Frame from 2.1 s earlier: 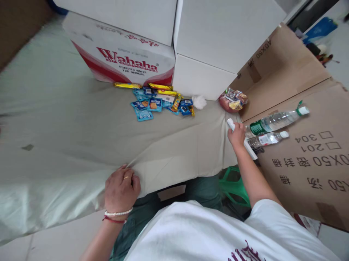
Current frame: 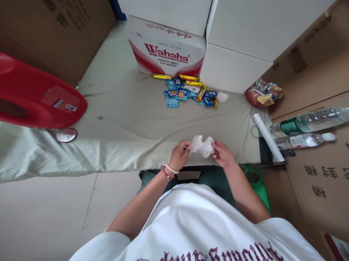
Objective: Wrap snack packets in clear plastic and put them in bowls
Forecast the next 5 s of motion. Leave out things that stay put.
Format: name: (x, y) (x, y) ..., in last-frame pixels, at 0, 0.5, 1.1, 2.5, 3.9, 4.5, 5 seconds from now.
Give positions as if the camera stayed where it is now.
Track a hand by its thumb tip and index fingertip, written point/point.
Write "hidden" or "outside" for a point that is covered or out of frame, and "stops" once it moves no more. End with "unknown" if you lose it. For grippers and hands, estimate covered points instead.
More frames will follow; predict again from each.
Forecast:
clear plastic sheet: (200, 146) (174, 146) (194, 147) (190, 153) (190, 148) (186, 156) (192, 148)
left hand: (192, 146)/(191, 149) (170, 148)/(168, 150) (184, 144)/(180, 147) (190, 158)/(183, 146) (177, 147)/(174, 151) (178, 148)/(175, 155) (177, 148)/(171, 144)

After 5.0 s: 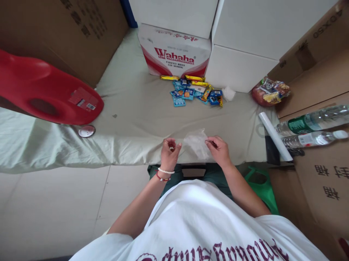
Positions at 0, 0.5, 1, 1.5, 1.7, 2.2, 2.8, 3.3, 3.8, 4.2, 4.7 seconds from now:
clear plastic sheet: (197, 145) (192, 147) (184, 151) (184, 152) (188, 155) (188, 145) (191, 140) (189, 132) (193, 132) stops
left hand: (183, 144)/(177, 141) (190, 143)/(188, 143) (185, 143)/(181, 144) unknown
right hand: (205, 142)/(203, 142) (201, 151)/(196, 148) (201, 148)/(200, 144) (198, 156)/(197, 143) (198, 149)/(196, 148) (206, 144)/(209, 145) (202, 137)/(208, 122) (202, 124)/(205, 127) (210, 121)/(212, 124) (221, 118)/(221, 117) (191, 157)/(187, 157)

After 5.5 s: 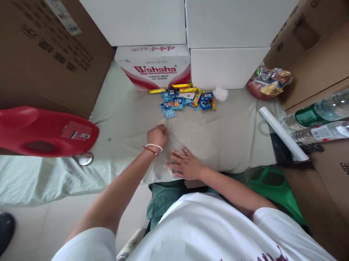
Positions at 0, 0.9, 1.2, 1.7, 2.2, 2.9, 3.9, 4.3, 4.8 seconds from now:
clear plastic sheet: (191, 145) (181, 144) stops
dark blue snack packets: (206, 102) (206, 102) (206, 102) (206, 98) (205, 96) (209, 105) (187, 136) (181, 138) (187, 136)
light blue cracker packet: (178, 104) (178, 104) (176, 103) (173, 110) stops
yellow-orange snack bar: (213, 105) (213, 105) (213, 105) hidden hidden (209, 94) (211, 99) stops
left hand: (167, 132)/(167, 130) (173, 141)/(169, 129) stops
right hand: (173, 175)/(167, 166) (195, 107)/(195, 105) (178, 111)/(175, 101) (204, 107)/(203, 104) (208, 97)/(205, 91) (208, 105)/(209, 101) (192, 138)/(187, 128) (174, 136)/(169, 132) (191, 140)/(191, 131)

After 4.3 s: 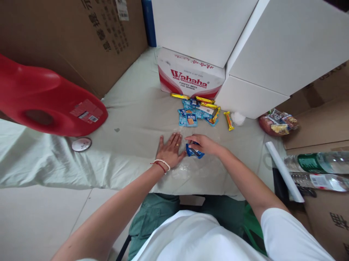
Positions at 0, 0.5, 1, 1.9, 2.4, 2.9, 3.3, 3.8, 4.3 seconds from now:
dark blue snack packets: (194, 150) (197, 148) (192, 148) (198, 149) (201, 149) (201, 148) (195, 149) (194, 148) (188, 151)
left hand: (185, 150)/(183, 136) (185, 150)/(183, 136) (185, 150)/(183, 136) (183, 148)/(183, 136) (174, 148)/(177, 136) (171, 152)/(177, 145) (173, 156)/(178, 150) stops
right hand: (189, 146)/(184, 140) (201, 154)/(203, 144) (194, 154)/(190, 143) (201, 158)/(202, 145) (210, 161)/(207, 156) (203, 153)/(203, 143) (196, 155)/(193, 144) (195, 154)/(193, 144) (188, 156)/(187, 144)

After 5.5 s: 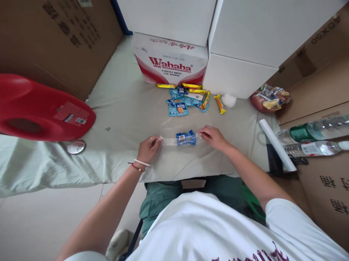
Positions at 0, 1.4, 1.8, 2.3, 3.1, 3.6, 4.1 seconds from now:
clear plastic sheet: (181, 140) (182, 134) (179, 129) (180, 135) (186, 133) (190, 130) (182, 131)
dark blue snack packets: (186, 138) (188, 138) (188, 137) (186, 137) (185, 133) (186, 131) (182, 132)
left hand: (161, 139)/(161, 144) (185, 147)/(190, 137) (187, 145)/(191, 136) (185, 145)/(188, 142) (180, 136)/(181, 134) (183, 142)/(188, 132) (183, 140)/(186, 137)
right hand: (200, 134)/(198, 136) (188, 127)/(187, 131) (187, 123)/(187, 119) (191, 142)/(183, 140) (187, 140)/(180, 142) (198, 124)/(199, 118) (182, 128)/(180, 130)

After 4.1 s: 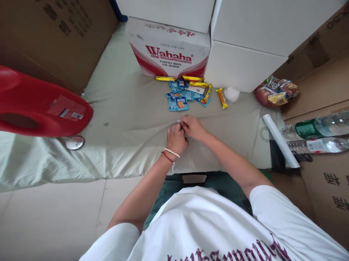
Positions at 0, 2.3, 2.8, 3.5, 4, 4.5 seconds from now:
clear plastic sheet: hidden hidden hidden (229, 90) (219, 126) (201, 151)

